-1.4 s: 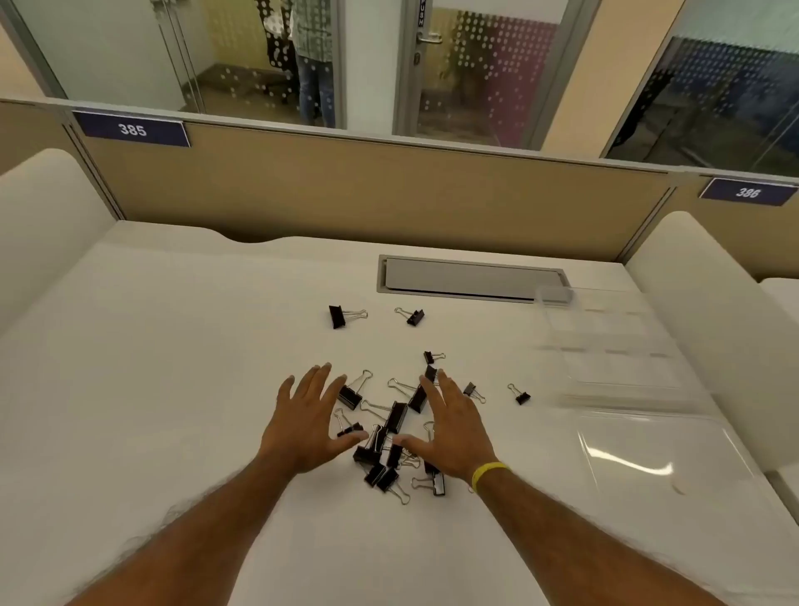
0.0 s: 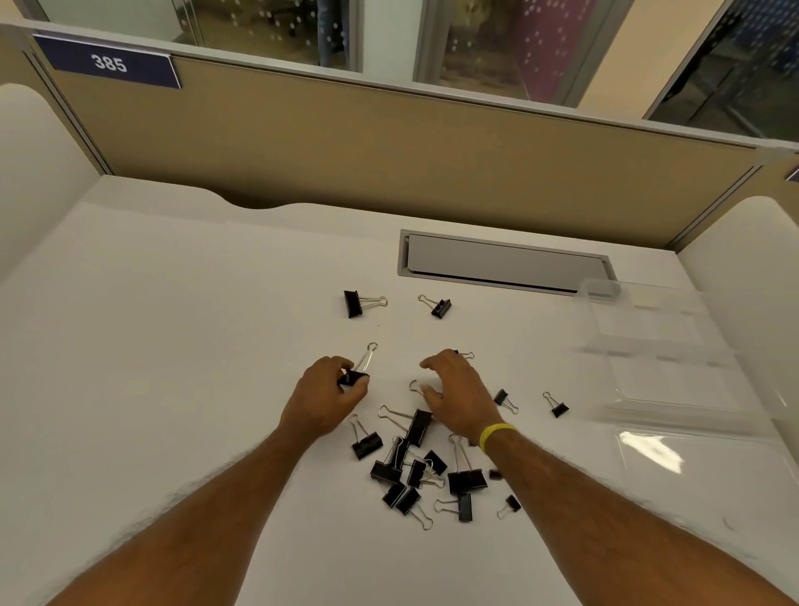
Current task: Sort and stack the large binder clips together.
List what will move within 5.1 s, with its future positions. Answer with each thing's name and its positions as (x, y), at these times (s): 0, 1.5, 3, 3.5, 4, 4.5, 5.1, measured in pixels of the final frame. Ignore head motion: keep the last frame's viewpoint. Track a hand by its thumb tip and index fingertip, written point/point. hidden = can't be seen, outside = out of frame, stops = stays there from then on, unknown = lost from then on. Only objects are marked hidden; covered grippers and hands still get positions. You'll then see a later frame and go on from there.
large black binder clip: (353, 377) (360, 360) (332, 316) stops
large black binder clip: hidden (372, 358) (379, 312) stops
left hand: (366, 377)/(354, 369) (351, 351)/(367, 353) (329, 319)/(318, 306) (354, 382)/(348, 362) (351, 439)/(347, 421) (349, 458)/(347, 437) (372, 452)/(372, 432)
right hand: (424, 386)/(424, 364) (364, 354)/(367, 341) (374, 326)/(393, 304) (424, 378)/(425, 353) (388, 462)/(395, 436) (387, 474)/(386, 461) (396, 463)/(404, 448)

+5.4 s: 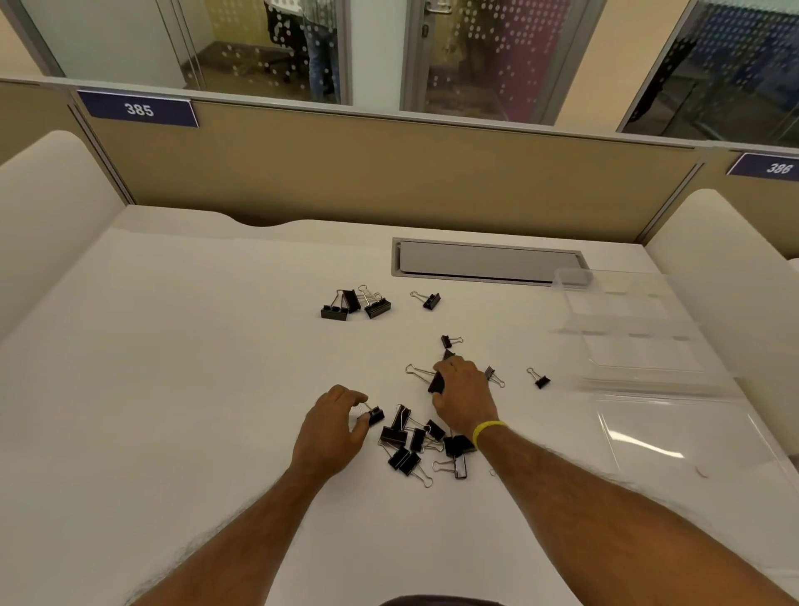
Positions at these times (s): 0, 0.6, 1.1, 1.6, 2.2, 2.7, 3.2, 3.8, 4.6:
large black binder clip: (437, 382) (411, 361) (366, 315) stops
large black binder clip: (458, 445) (458, 445) (458, 445) (458, 445) (458, 445) (458, 445) (458, 445) (458, 442) (402, 328)
left hand: (365, 414)/(364, 397) (353, 388)/(352, 376) (339, 340)/(331, 316) (339, 340)/(332, 313) (357, 377)/(347, 348) (370, 424)/(360, 395) (387, 434)/(380, 409) (385, 428)/(377, 407) (349, 360)/(340, 339)
right hand: (437, 395)/(437, 368) (403, 374)/(412, 350) (355, 319)/(370, 304) (351, 324)/(370, 300) (396, 383)/(411, 339) (453, 426)/(451, 396) (476, 447)/(474, 433) (445, 441)/(462, 431) (395, 330)/(401, 321)

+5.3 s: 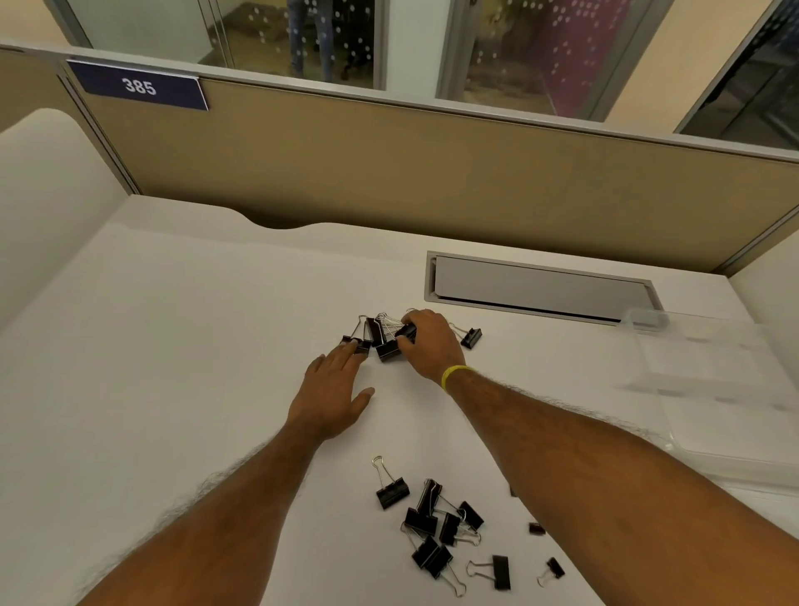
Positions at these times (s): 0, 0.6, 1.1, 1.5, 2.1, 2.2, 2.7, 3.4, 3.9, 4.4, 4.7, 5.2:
medium black binder clip: (392, 492) (392, 492) (392, 492) (392, 492) (392, 492) (392, 492) (392, 492) (392, 492) (392, 492) (392, 492) (399, 462) (435, 437)
medium black binder clip: (428, 496) (428, 496) (428, 496) (428, 496) (428, 496) (428, 496) (429, 497) (435, 464) (377, 491) (317, 477) (335, 473) (432, 439)
medium black binder clip: (419, 522) (419, 522) (419, 522) (419, 522) (412, 533) (405, 538) (388, 511) (367, 476) (366, 497) (316, 475) (335, 474) (428, 441)
medium black binder clip: (424, 551) (424, 551) (424, 551) (424, 551) (413, 564) (403, 572) (405, 546) (395, 572) stops
left hand: (370, 386)/(363, 351) (380, 401)/(372, 364) (411, 478)/(402, 430) (415, 523)/(414, 479) (402, 569)/(406, 539) (392, 567)/(397, 542) (426, 565)/(407, 506) (375, 494)/(384, 475) (374, 474)/(393, 478) (315, 460)/(324, 461) (333, 457)/(343, 456) (434, 415)/(455, 419)
right hand: (402, 338)/(405, 323) (428, 381)/(437, 348) (455, 488)/(466, 434) (485, 543)/(490, 496) (444, 583)/(447, 561) (445, 570)/(446, 550) (428, 525)/(429, 473) (424, 474)/(435, 446) (370, 509)/(376, 458) (374, 502)/(400, 465) (391, 472)/(393, 453) (443, 428)/(429, 415)

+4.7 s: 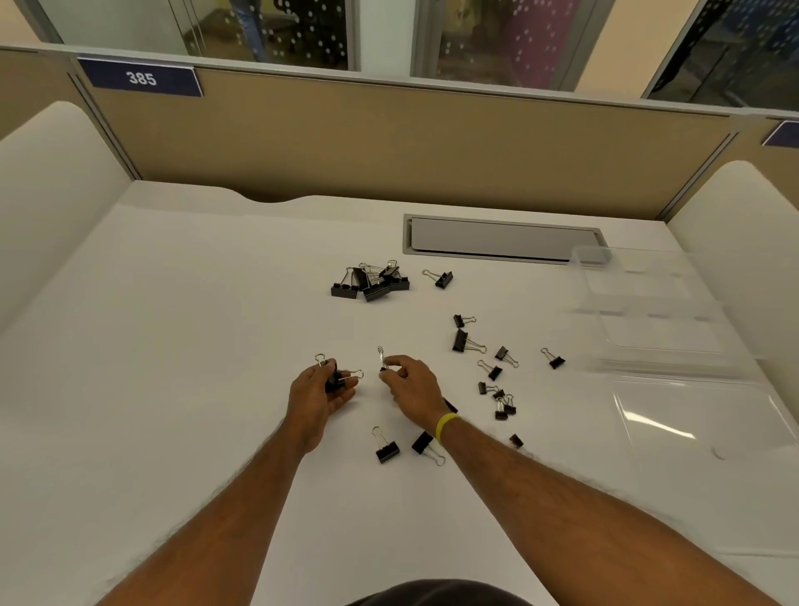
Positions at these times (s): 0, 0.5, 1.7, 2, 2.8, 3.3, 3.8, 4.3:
medium black binder clip: (386, 369) (414, 345) (458, 279) (459, 283) (455, 292) stops
medium black binder clip: (333, 379) (408, 342) (454, 278) stops
medium black binder clip: (333, 385) (408, 350) (456, 285) (458, 290) hidden hidden hidden hidden
medium black binder clip: (461, 341) (461, 341) (461, 341) (461, 341) (461, 341) (458, 342) (451, 352) (455, 361)
left hand: (331, 366)/(340, 367) (410, 323)/(427, 327) (445, 284)/(450, 272) (452, 290)/(461, 270) (439, 334)/(443, 304) (438, 357)/(442, 330) (438, 349)/(448, 345) (445, 345)/(445, 358)
right hand: (379, 374)/(380, 365) (419, 337)/(408, 330) (459, 289)/(459, 267) (450, 294)/(457, 265) (478, 333)/(484, 311) (452, 351)/(462, 333) (464, 361)/(460, 354) (450, 358)/(456, 363)

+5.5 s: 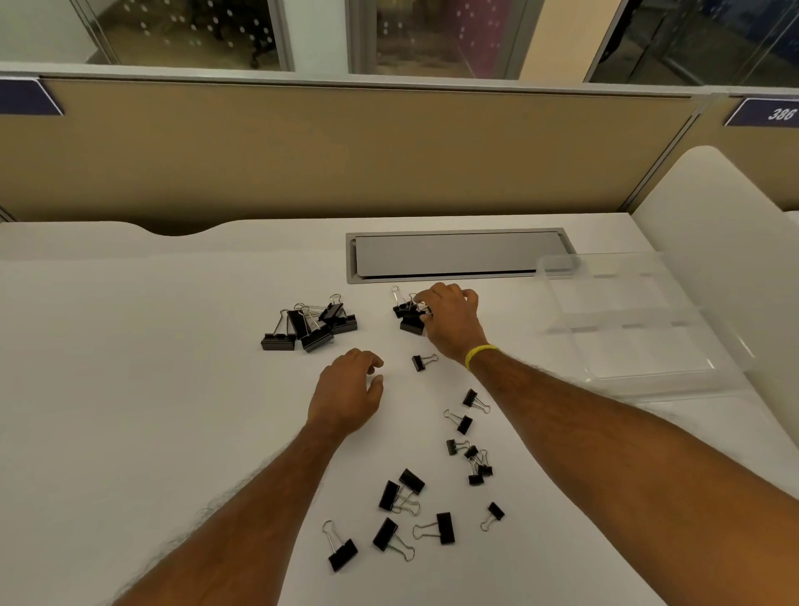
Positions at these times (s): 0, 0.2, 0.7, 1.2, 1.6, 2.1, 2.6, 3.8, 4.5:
black binder clip: (390, 496) (390, 496) (390, 496) (388, 494) (385, 492) (373, 443) (392, 419) (472, 341) (472, 341)
black binder clip: (411, 481) (411, 481) (411, 481) (411, 484) (416, 481) (401, 439) (400, 417) (475, 343) (475, 343)
left hand: (379, 375)/(380, 362) (380, 384)/(380, 370) (383, 431)/(385, 411) (371, 498)/(394, 467) (385, 508)/(392, 473) (380, 454)/(374, 446) (386, 425)/(406, 415) (409, 404)/(417, 384) (412, 445)/(419, 422)
right hand: (432, 317)/(420, 301) (450, 337)/(436, 325) (465, 415)/(457, 404) (427, 496)/(400, 472) (420, 497)/(408, 470) (394, 446)/(393, 432) (398, 424)/(402, 411) (490, 369)/(493, 345) (489, 419)/(485, 403)

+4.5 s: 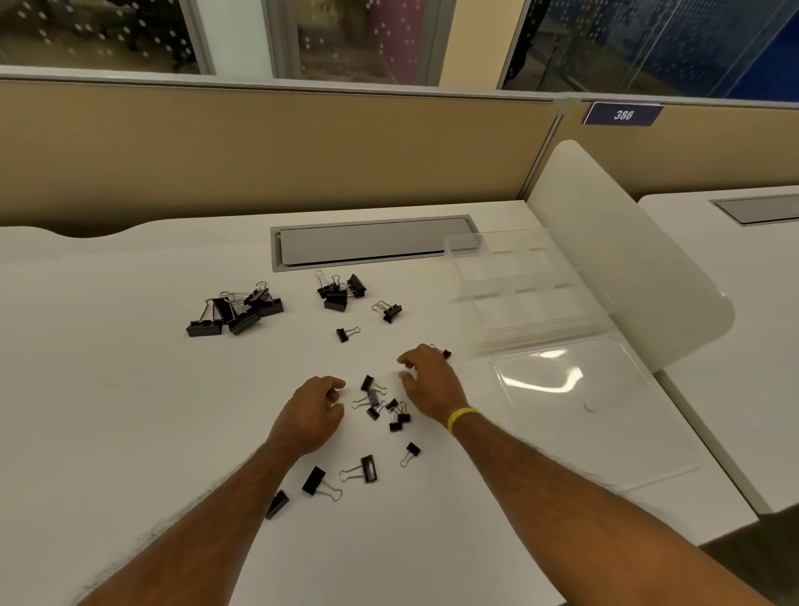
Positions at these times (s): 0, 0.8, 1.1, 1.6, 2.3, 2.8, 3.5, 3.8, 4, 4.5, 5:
medium black binder clip: (276, 504) (276, 504) (276, 504) (276, 504) (276, 504) (276, 504) (280, 500) (274, 501) (277, 479) (346, 405) (380, 335)
medium black binder clip: (313, 480) (313, 480) (313, 480) (313, 480) (313, 480) (313, 480) (317, 473) (315, 475) (315, 461) (358, 408) (413, 335)
small black binder clip: (342, 335) (342, 335) (343, 335) (320, 344) (228, 409) (217, 421) stops
small black binder clip: (446, 354) (432, 353) (384, 341) (351, 345) (273, 394) (243, 410) stops
left hand: (337, 403)/(343, 384) (338, 363)/(339, 346) (347, 342)/(343, 321) (329, 345)/(321, 337) (241, 409)/(221, 398) (221, 446)/(200, 423) (280, 492)/(267, 481) (286, 505)/(277, 495) (285, 483)/(278, 483) (343, 404)/(344, 391) (376, 332)/(374, 328)
right hand: (404, 373)/(401, 362) (426, 360)/(433, 345) (376, 345)/(383, 339) (344, 351)/(352, 342) (264, 407)/(267, 394) (236, 425)/(243, 405) (302, 489)/(311, 462) (308, 490)/(312, 466) (306, 474)/(308, 459) (356, 412)/(360, 396) (416, 347)/(410, 324)

